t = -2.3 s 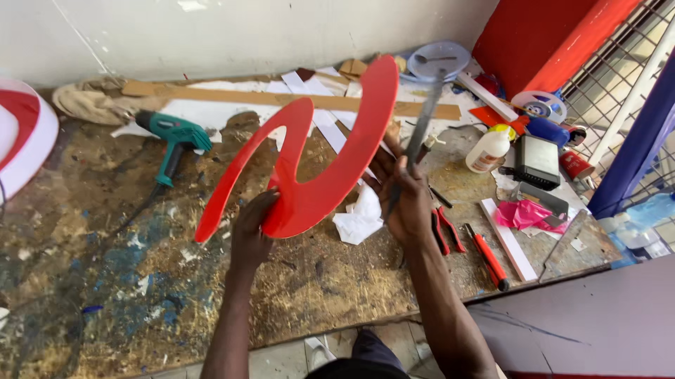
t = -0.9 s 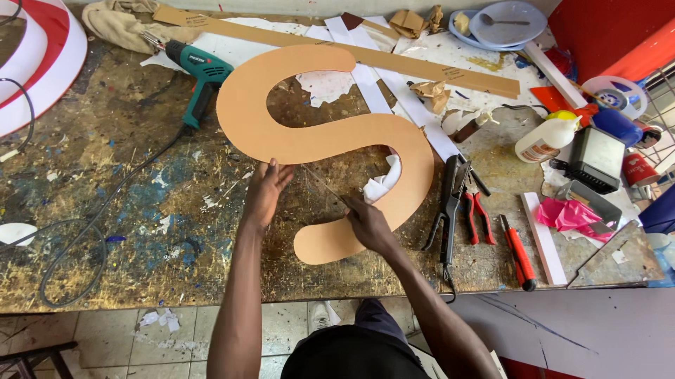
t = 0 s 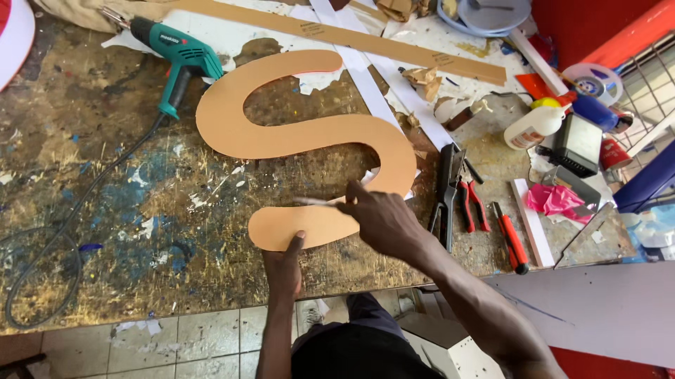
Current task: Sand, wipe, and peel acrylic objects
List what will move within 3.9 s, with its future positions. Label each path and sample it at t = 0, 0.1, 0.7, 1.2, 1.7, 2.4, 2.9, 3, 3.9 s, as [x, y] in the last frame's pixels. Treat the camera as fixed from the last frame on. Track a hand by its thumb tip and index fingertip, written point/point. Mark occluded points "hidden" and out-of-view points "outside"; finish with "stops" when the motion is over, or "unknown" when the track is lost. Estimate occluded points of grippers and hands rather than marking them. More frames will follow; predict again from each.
red acrylic letter S with tan backing: [306, 135] [309, 137] [316, 125] [312, 116] [332, 88] [438, 39] [427, 32] [424, 36] [430, 55]
flat metal file: [320, 202] [322, 201] [319, 182] [324, 164] [309, 163] [362, 94] [353, 95] [351, 117] [358, 128]
left hand: [302, 237]/[280, 221] [299, 237]/[281, 214] [256, 197]/[249, 189] [271, 187]/[256, 178] [280, 172]/[260, 154] [321, 105]/[318, 93] [325, 105]/[318, 93] [326, 107]/[322, 101] [316, 106]/[314, 86]
right hand: [371, 221]/[341, 219] [357, 225]/[336, 217] [352, 211]/[333, 200] [362, 216]/[349, 191] [325, 206]/[322, 188] [376, 140]/[365, 119] [362, 142]/[354, 123] [364, 144]/[351, 125] [372, 175]/[365, 157]

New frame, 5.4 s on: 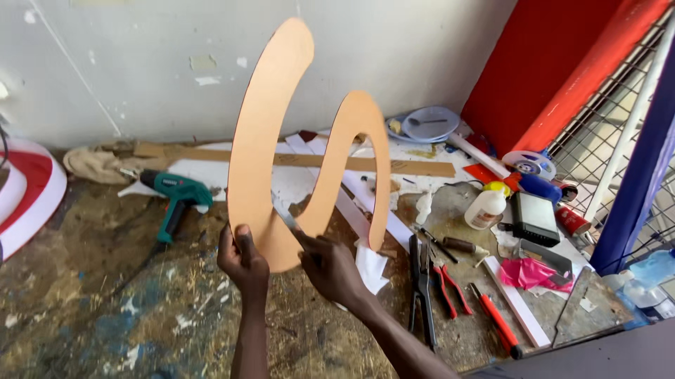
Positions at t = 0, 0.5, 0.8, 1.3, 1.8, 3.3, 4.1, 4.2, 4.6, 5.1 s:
red acrylic letter S with tan backing: [332, 174] [326, 181] [303, 181] [318, 163] [324, 148] [394, 143] [377, 161] [372, 162] [366, 163] [338, 175]
flat metal file: [290, 221] [306, 180] [285, 204] [308, 142] [302, 139] [422, 129] [402, 146] [402, 147] [385, 147] [377, 155]
left hand: [243, 234]/[239, 219] [247, 233]/[208, 194] [256, 232]/[251, 223] [246, 170]/[250, 167] [272, 151]/[260, 145] [383, 135]/[376, 128] [355, 131]/[343, 124] [361, 153]/[351, 147] [351, 164]/[348, 155] [331, 184]/[330, 184]
right hand: [303, 260]/[292, 235] [317, 222]/[312, 203] [307, 249]/[295, 230] [316, 188]/[312, 173] [310, 188]/[315, 171] [424, 160]/[421, 138] [399, 177]/[397, 159] [400, 192]/[400, 171] [383, 191]/[384, 171] [382, 191]/[378, 174]

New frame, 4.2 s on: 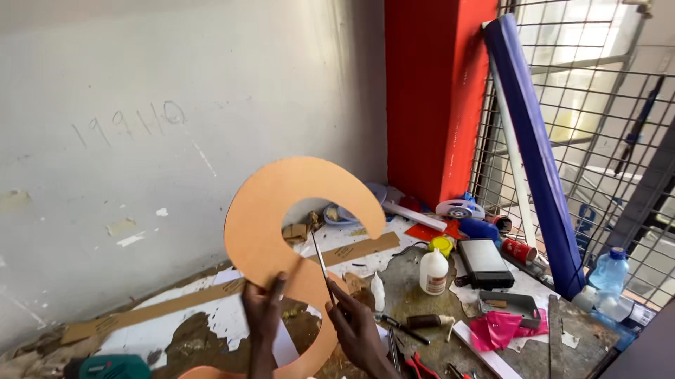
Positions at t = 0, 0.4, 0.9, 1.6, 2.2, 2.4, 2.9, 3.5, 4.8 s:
red acrylic letter S with tan backing: [301, 282] [299, 281] [276, 302] [266, 282] [253, 292] [250, 286] [242, 293] [217, 338] [210, 344]
flat metal file: [321, 261] [308, 264] [303, 274] [320, 269] [323, 269] [313, 280] [333, 273] [315, 302] [307, 290]
left hand: [285, 279]/[277, 273] [284, 288]/[280, 280] [270, 315]/[271, 315] [297, 298]/[299, 304] [296, 303]/[294, 301] [301, 303]/[299, 311] [287, 305]/[282, 307] [290, 331]/[286, 351] [290, 316]/[273, 304]
right hand: [330, 308]/[328, 283] [317, 311]/[314, 287] [315, 311]/[311, 292] [329, 301]/[320, 291] [330, 297]/[323, 276] [328, 321]/[318, 296] [344, 320]/[341, 297] [329, 329]/[321, 311] [318, 343]/[314, 308]

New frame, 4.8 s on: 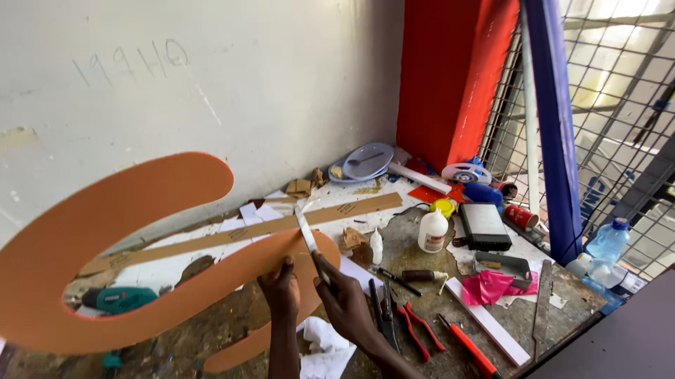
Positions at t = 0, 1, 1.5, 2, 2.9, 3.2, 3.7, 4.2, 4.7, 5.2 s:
red acrylic letter S with tan backing: [216, 281] [205, 291] [204, 284] [187, 318] [184, 333] [178, 349] [172, 339] [174, 330] [164, 328] [183, 319]
flat metal file: [309, 237] [330, 212] [323, 221] [307, 218] [296, 203] [277, 233] [277, 240] [291, 237] [310, 244] [315, 231]
left hand: [291, 262]/[276, 250] [291, 254]/[276, 244] [274, 251]/[263, 258] [271, 246]/[253, 237] [260, 251]/[257, 246] [261, 256]/[250, 247] [255, 247]/[249, 242] [279, 258]/[280, 252] [266, 249]/[265, 252] [280, 236]/[280, 256]
right hand: [318, 285]/[316, 254] [334, 246]/[337, 226] [332, 266]/[331, 240] [316, 257]/[314, 234] [306, 241]/[304, 220] [287, 279]/[284, 251] [283, 281]/[274, 271] [299, 280]/[296, 257] [317, 282]/[316, 260] [315, 257]/[314, 234]

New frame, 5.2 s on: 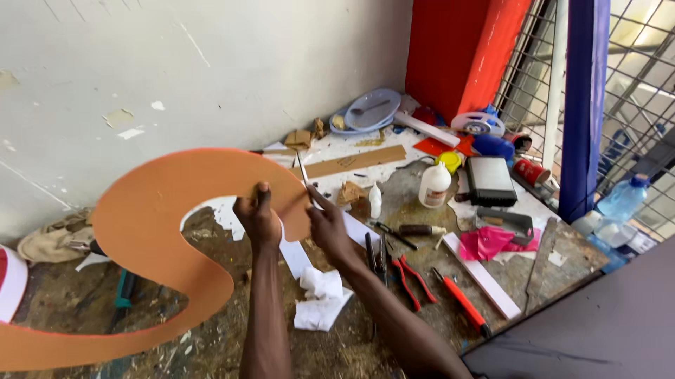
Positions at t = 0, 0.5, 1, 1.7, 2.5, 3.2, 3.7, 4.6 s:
red acrylic letter S with tan backing: [169, 261] [158, 244] [159, 255] [183, 239] [190, 273] [177, 273] [179, 255] [234, 211]
flat metal file: [305, 177] [310, 164] [300, 137] [289, 148] [293, 110] [284, 86] [275, 78] [323, 62]
left hand: [267, 182]/[267, 202] [258, 151]/[254, 154] [270, 179]/[267, 174] [254, 152]/[245, 141] [254, 164]/[223, 146] [238, 144]/[204, 131] [245, 143]/[213, 131] [270, 126]/[249, 102]
right hand: [304, 204]/[304, 181] [320, 211]/[319, 190] [310, 187]/[312, 163] [297, 214]/[295, 179] [299, 152]/[294, 125] [296, 160]/[297, 121] [293, 158]/[285, 117] [326, 124]/[328, 104]

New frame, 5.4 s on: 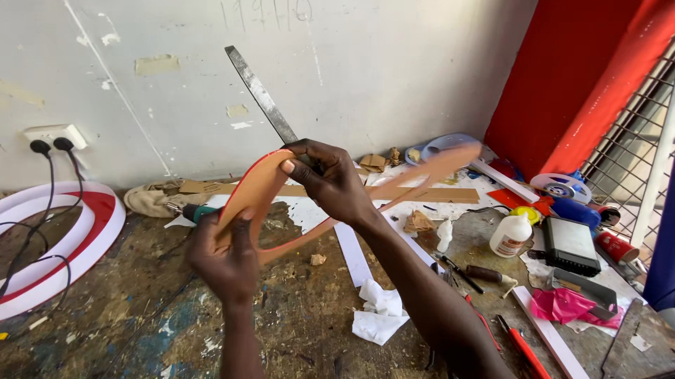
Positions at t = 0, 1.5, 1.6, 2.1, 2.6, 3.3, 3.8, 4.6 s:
red acrylic letter S with tan backing: [316, 230] [423, 190] [424, 189] [425, 191] [427, 185] [428, 179] [436, 182] [439, 180]
flat metal file: [266, 103] [350, 169] [368, 147] [362, 164] [370, 174] [370, 183] [374, 180] [381, 201]
left hand: [255, 214]/[245, 219] [343, 190]/[346, 181] [344, 195]/[350, 183] [338, 189]/[342, 184] [340, 191]/[345, 187] [351, 186]/[353, 187] [351, 185]/[351, 181] [354, 188]/[353, 188]
right hand: [286, 169]/[280, 164] [364, 229]/[356, 197] [377, 197]/[374, 165] [367, 218]/[369, 191] [376, 222]/[374, 196] [367, 203]/[368, 185] [377, 221]/[378, 197] [383, 229]/[382, 211]

